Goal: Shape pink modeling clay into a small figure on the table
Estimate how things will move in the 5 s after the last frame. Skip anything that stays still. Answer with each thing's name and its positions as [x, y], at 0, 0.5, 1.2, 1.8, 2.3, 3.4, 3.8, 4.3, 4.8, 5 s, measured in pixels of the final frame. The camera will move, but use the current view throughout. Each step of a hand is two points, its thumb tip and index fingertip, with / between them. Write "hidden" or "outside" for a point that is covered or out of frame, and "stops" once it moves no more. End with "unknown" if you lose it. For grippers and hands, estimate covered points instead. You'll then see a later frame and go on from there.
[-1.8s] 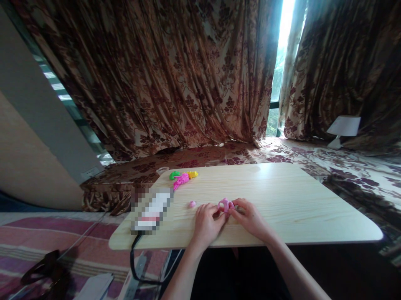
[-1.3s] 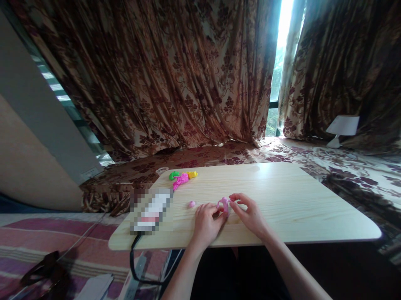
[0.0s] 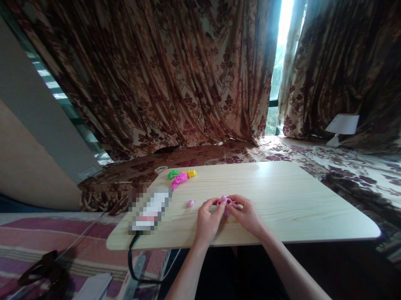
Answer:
left hand: [224, 203]/[225, 200] [225, 200]/[225, 201] [229, 200]/[229, 200] [227, 206]/[227, 195] [226, 210]/[222, 194] [225, 213]/[225, 214] [225, 214]/[223, 215] [224, 213]/[223, 217] [224, 215]/[224, 216] [224, 217]/[224, 215]
right hand: [227, 204]/[224, 202] [228, 208]/[227, 210] [230, 213]/[231, 214] [232, 213]/[232, 216] [231, 218]/[228, 208] [230, 212]/[227, 211] [230, 212]/[232, 215] stops

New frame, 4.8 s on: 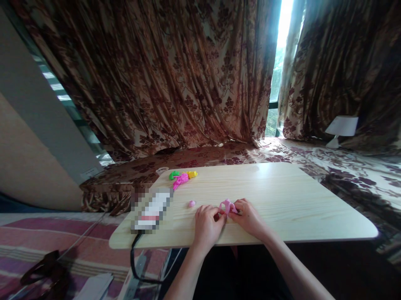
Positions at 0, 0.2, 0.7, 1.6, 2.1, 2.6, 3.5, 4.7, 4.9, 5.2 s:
light pink clay figure: [227, 207] [228, 205] [227, 208] [228, 207] [222, 200] [228, 198] [226, 201] [225, 199] stops
left hand: [224, 215]/[224, 216] [224, 216]/[224, 215] [225, 214]/[223, 218] [223, 216]/[224, 213] [223, 209]/[225, 209] [227, 207]/[227, 202] [226, 209]/[229, 204] [228, 209]/[227, 205] [229, 211]/[229, 201] [230, 210]/[230, 205]
right hand: [230, 213]/[233, 217] [230, 212]/[233, 217] [230, 213]/[231, 217] [232, 212]/[231, 215] [233, 212]/[229, 203] [234, 205]/[233, 204] [233, 207]/[229, 203] [233, 207]/[229, 207] stops

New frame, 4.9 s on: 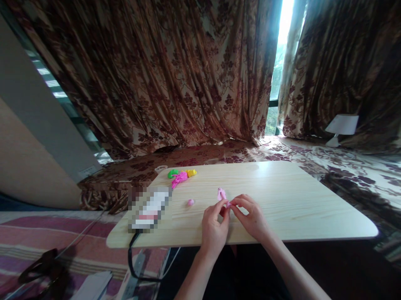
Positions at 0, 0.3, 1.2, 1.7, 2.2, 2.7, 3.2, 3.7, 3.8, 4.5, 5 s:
left hand: [229, 210]/[229, 201] [229, 210]/[230, 204] [227, 207]/[227, 205] [228, 208]/[230, 204] [228, 209]/[229, 205] [228, 210]/[229, 209] [225, 208]/[226, 206] [228, 210]/[228, 202] stops

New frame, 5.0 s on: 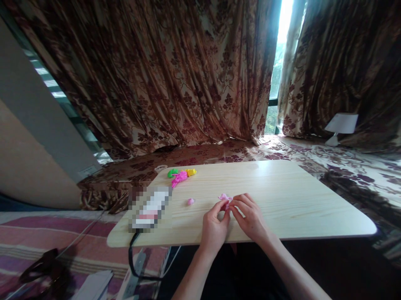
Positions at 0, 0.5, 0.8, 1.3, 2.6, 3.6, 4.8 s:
left hand: [230, 209]/[230, 200] [228, 208]/[228, 199] [227, 208]/[228, 200] [224, 209]/[222, 203] [223, 211]/[225, 213] [226, 212]/[226, 211] [221, 214]/[226, 212]
right hand: [233, 207]/[226, 207] [232, 207]/[227, 205] [235, 204]/[229, 201] [231, 207]/[230, 206] [232, 210]/[226, 203] [228, 207]/[225, 206] [233, 208]/[227, 198]

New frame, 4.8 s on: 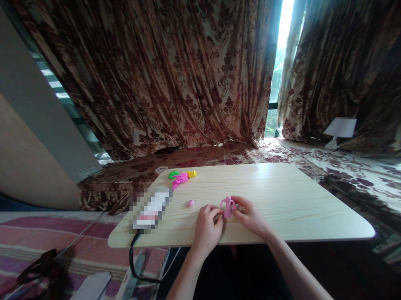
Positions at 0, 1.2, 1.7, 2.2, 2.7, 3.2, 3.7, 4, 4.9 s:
light pink clay figure: [229, 207] [232, 202] [234, 200] [228, 197] [227, 199] [226, 200] stops
left hand: [221, 215]/[227, 213] [225, 205]/[223, 201] [230, 207]/[227, 201] [227, 202]/[231, 204] [228, 201]/[231, 205] [226, 202]/[229, 205] [228, 201]/[229, 206] [229, 202]/[230, 205] [224, 201]/[226, 201]
right hand: [234, 210]/[228, 200] [233, 205]/[231, 203] [235, 203]/[232, 201] [233, 206]/[232, 203] [233, 206]/[230, 205] [233, 207]/[232, 204] [234, 207]/[231, 207] [232, 209]/[228, 207] [233, 207]/[231, 206]

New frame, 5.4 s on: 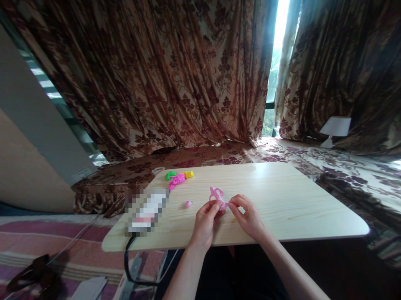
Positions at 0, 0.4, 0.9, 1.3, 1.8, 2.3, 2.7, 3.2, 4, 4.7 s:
light pink clay figure: [219, 198] [220, 200] [219, 198] [225, 201] [230, 207] [228, 205] [229, 207] stops
left hand: [221, 203]/[222, 203] [222, 203]/[224, 202] [225, 203]/[225, 201] [227, 208]/[226, 210] [227, 213]/[229, 212] [225, 211]/[227, 214] [223, 213]/[226, 212] [210, 213]/[216, 210] [184, 211]/[182, 203] [234, 199]/[233, 192]
right hand: [232, 205]/[230, 209] [229, 207]/[228, 212] [229, 208]/[229, 212] [236, 202]/[231, 207] [237, 212]/[232, 213] [231, 211]/[233, 215] [233, 212]/[232, 214] [253, 212]/[240, 204] [249, 207]/[247, 205] [240, 206]/[233, 206]

